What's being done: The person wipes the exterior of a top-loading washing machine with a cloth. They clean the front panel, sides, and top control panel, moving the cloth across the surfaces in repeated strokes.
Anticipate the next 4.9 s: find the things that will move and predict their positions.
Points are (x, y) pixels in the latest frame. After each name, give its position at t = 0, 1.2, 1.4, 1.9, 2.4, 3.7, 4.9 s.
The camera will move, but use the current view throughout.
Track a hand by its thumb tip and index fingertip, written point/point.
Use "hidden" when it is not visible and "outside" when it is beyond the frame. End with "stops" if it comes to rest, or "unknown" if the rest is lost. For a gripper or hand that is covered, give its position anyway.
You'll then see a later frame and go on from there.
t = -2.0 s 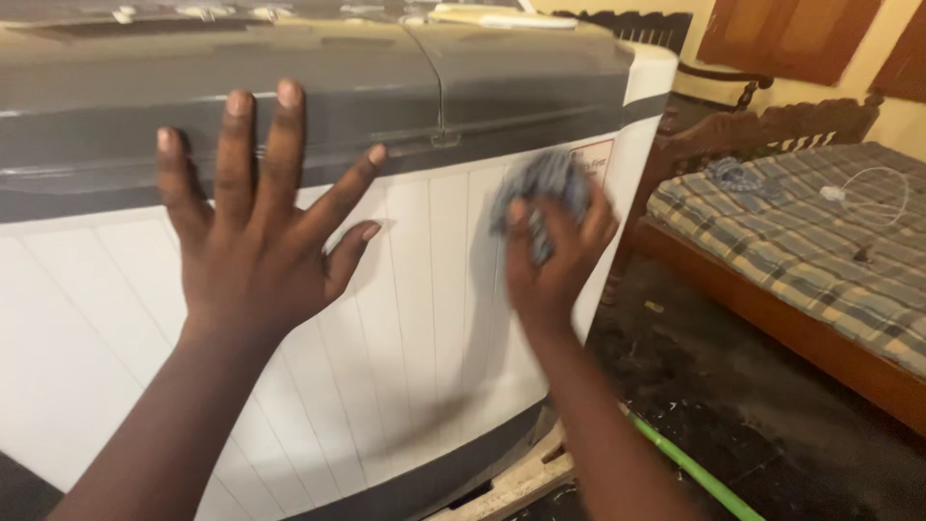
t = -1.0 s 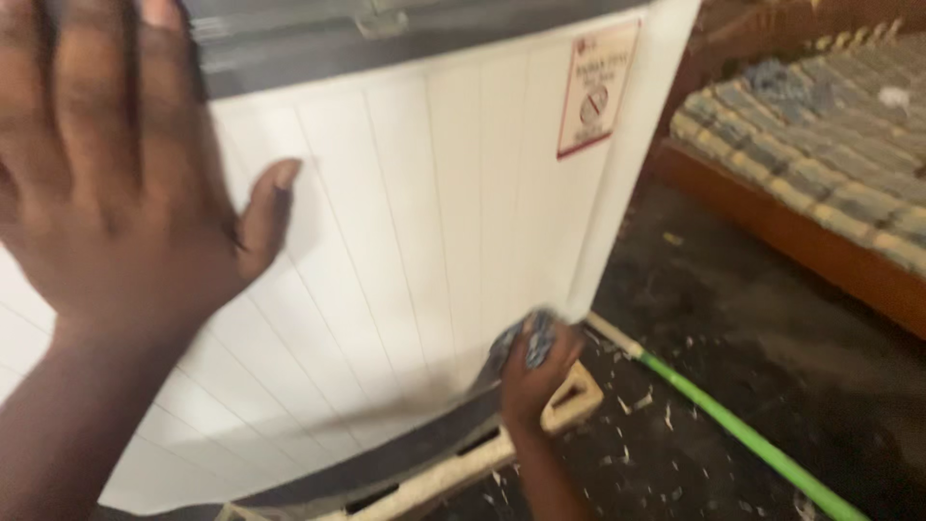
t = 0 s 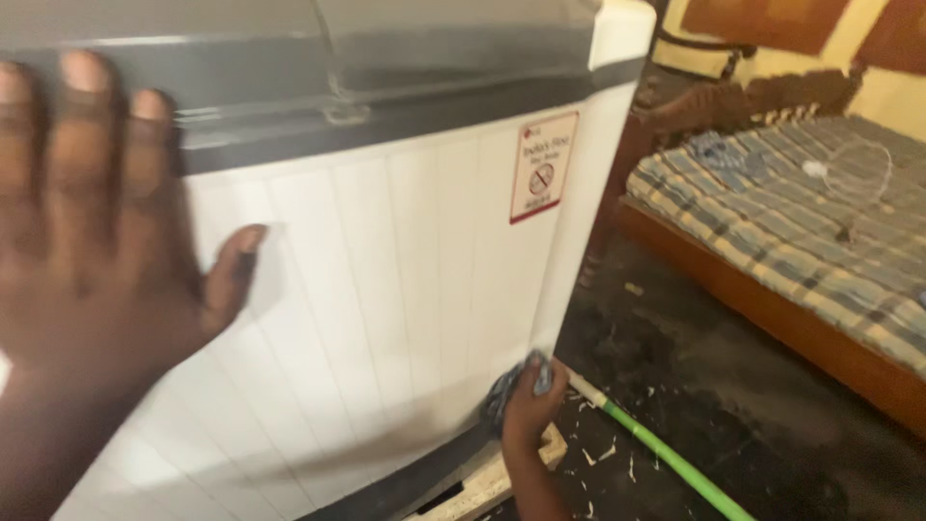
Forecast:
blue and white checked cloth: (515, 388) (472, 446) (503, 386) (535, 373) (435, 453) (518, 398) outside
left hand: (237, 234)/(130, 118) (216, 271)/(184, 212) (241, 341)/(216, 283) outside outside outside outside
right hand: (535, 355)/(549, 352) (492, 401)/(517, 395) (516, 363)/(537, 348) (538, 369)/(562, 349) (452, 468)/(497, 433) (521, 401)/(540, 393) (15, 119)/outside

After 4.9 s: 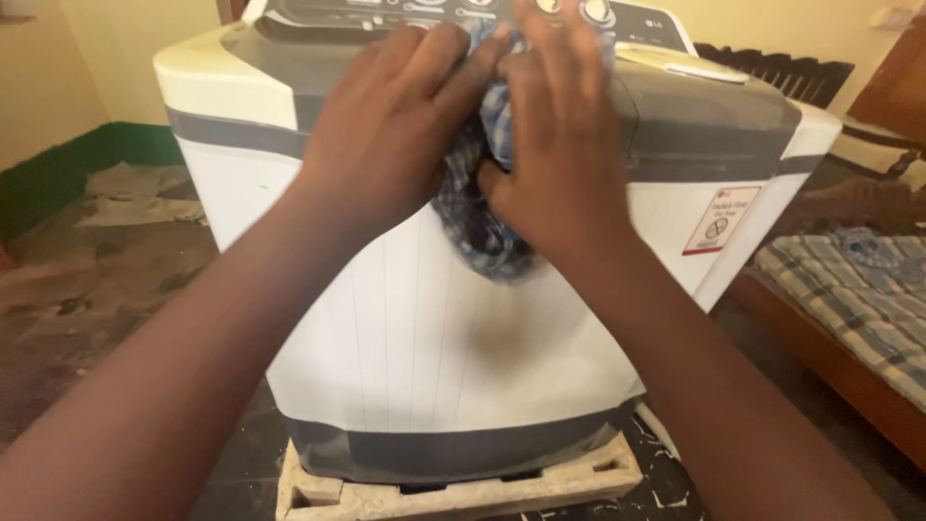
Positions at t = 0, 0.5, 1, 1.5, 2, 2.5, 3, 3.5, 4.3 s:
blue and white checked cloth: (489, 159) (469, 289) (481, 210) (482, 338) (502, 283) (531, 204) (474, 387) (365, 286) (537, 79)
left hand: (429, 134)/(494, 31) (411, 332)/(438, 289) (422, 197)/(457, 149) (460, 340)/(484, 300) (474, 333)/(493, 291) (473, 241)/(508, 202) (452, 401)/(477, 373) (343, 294)/(361, 266) (482, 35)/outside
right hand: (492, 161)/(504, 60) (450, 330)/(448, 299) (497, 207)/(471, 185) (488, 358)/(485, 296) (482, 328)/(494, 297) (533, 245)/(527, 218) (493, 404)/(483, 390) (373, 285)/(372, 272) (594, 84)/(607, 21)

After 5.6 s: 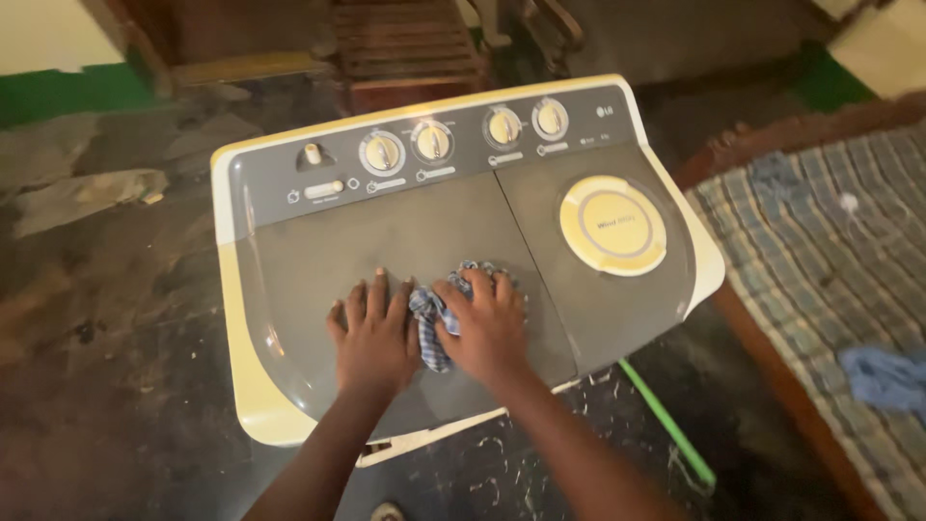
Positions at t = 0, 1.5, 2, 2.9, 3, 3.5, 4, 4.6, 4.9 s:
blue and white checked cloth: (451, 310) (462, 261) (458, 274) (452, 297) (467, 340) (461, 322) (700, 281) (653, 160) (677, 225)
left hand: (416, 320)/(406, 277) (363, 276)/(341, 246) (363, 273)/(341, 244) (351, 272)/(342, 246) (351, 271)/(342, 246) (356, 275)/(345, 251) (563, 256)/(534, 220) stops
right hand: (438, 325)/(438, 287) (426, 294)/(436, 272) (508, 199)/(520, 170) (444, 317)/(454, 302) (457, 367)/(464, 346) (448, 342)/(457, 329) (693, 274)/(701, 263) (652, 149)/(656, 145) (677, 221)/(683, 209)

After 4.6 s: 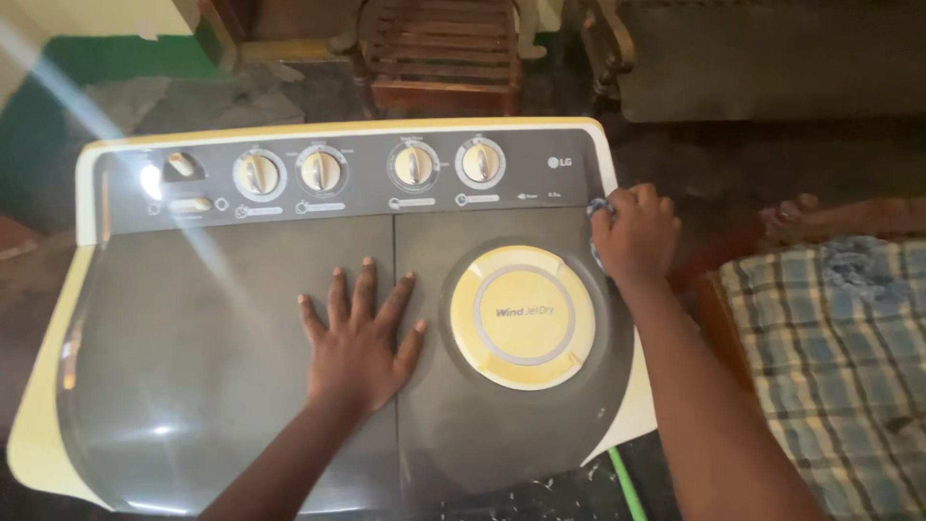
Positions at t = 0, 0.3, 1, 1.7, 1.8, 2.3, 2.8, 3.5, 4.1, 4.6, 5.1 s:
blue and white checked cloth: (599, 226) (607, 314) (587, 270) (546, 248) (541, 259) (518, 328) (500, 340) (497, 267) (524, 404) (538, 249) (550, 291)
right hand: (598, 212)/(608, 208) (606, 310)/(619, 295) (587, 244)/(595, 240) (549, 245)/(551, 233) (545, 259)/(548, 250) (511, 333)/(521, 327) (501, 309)/(516, 299) (485, 215)/(497, 203) (537, 377)/(548, 376) (548, 202)/(558, 199) (559, 276)/(573, 280)

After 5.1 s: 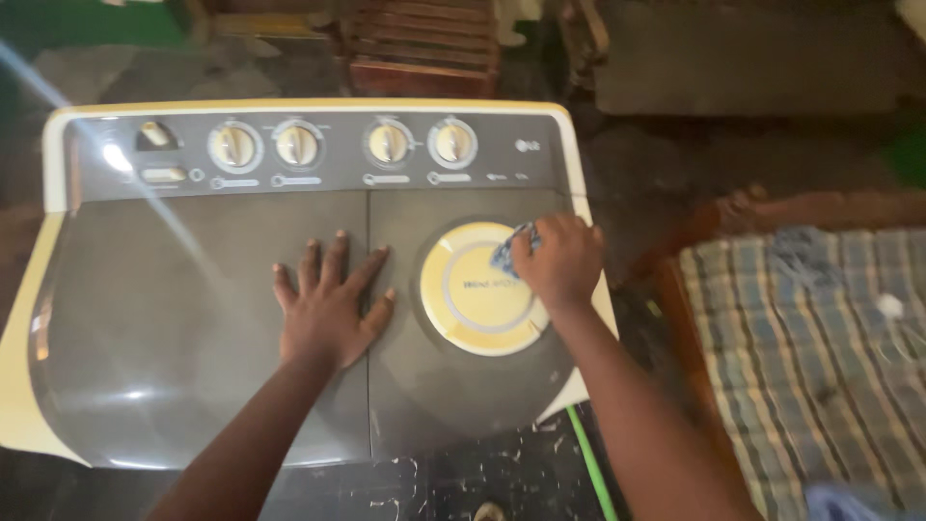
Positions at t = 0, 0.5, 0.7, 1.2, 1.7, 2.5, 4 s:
blue and white checked cloth: (515, 250) (377, 438) (409, 431) (564, 273) (527, 155) (520, 359) (536, 343)
left hand: (389, 297)/(379, 247) (392, 293)/(381, 246) (393, 303)/(384, 254) (398, 299)/(387, 249) (401, 304)/(391, 251) (395, 293)/(381, 241) (168, 301)/(133, 254)
right hand: (522, 236)/(537, 240) (376, 427)/(394, 428) (392, 466)/(404, 461) (577, 221)/(586, 219) (548, 100)/(560, 101) (544, 334)/(558, 333) (545, 288)/(564, 283)

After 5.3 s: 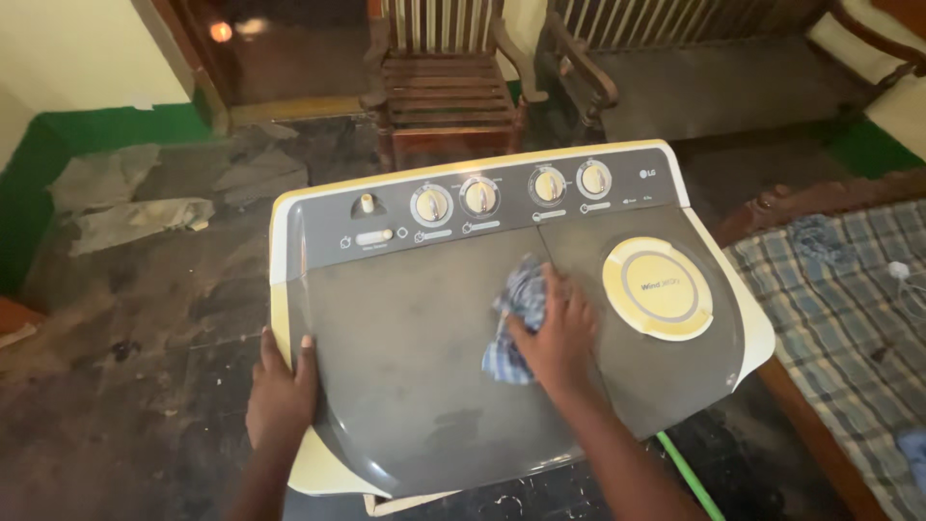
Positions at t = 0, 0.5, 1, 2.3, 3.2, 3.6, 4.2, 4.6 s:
blue and white checked cloth: (517, 321) (354, 300) (526, 311) (573, 341) (402, 329) (332, 300) (468, 382) (400, 340)
left hand: (310, 340)/(263, 328) (298, 345)/(259, 328) (288, 347)/(264, 333) (298, 345)/(270, 330) (287, 353)/(260, 336) (295, 349)/(269, 333) (281, 354)/(264, 334) (286, 353)/(267, 335)
right hand: (504, 321)/(532, 273) (343, 295)/(360, 254) (526, 308)/(535, 271) (577, 300)/(592, 271) (398, 335)/(395, 282) (341, 299)/(329, 252) (470, 369)/(470, 358) (387, 311)/(395, 282)

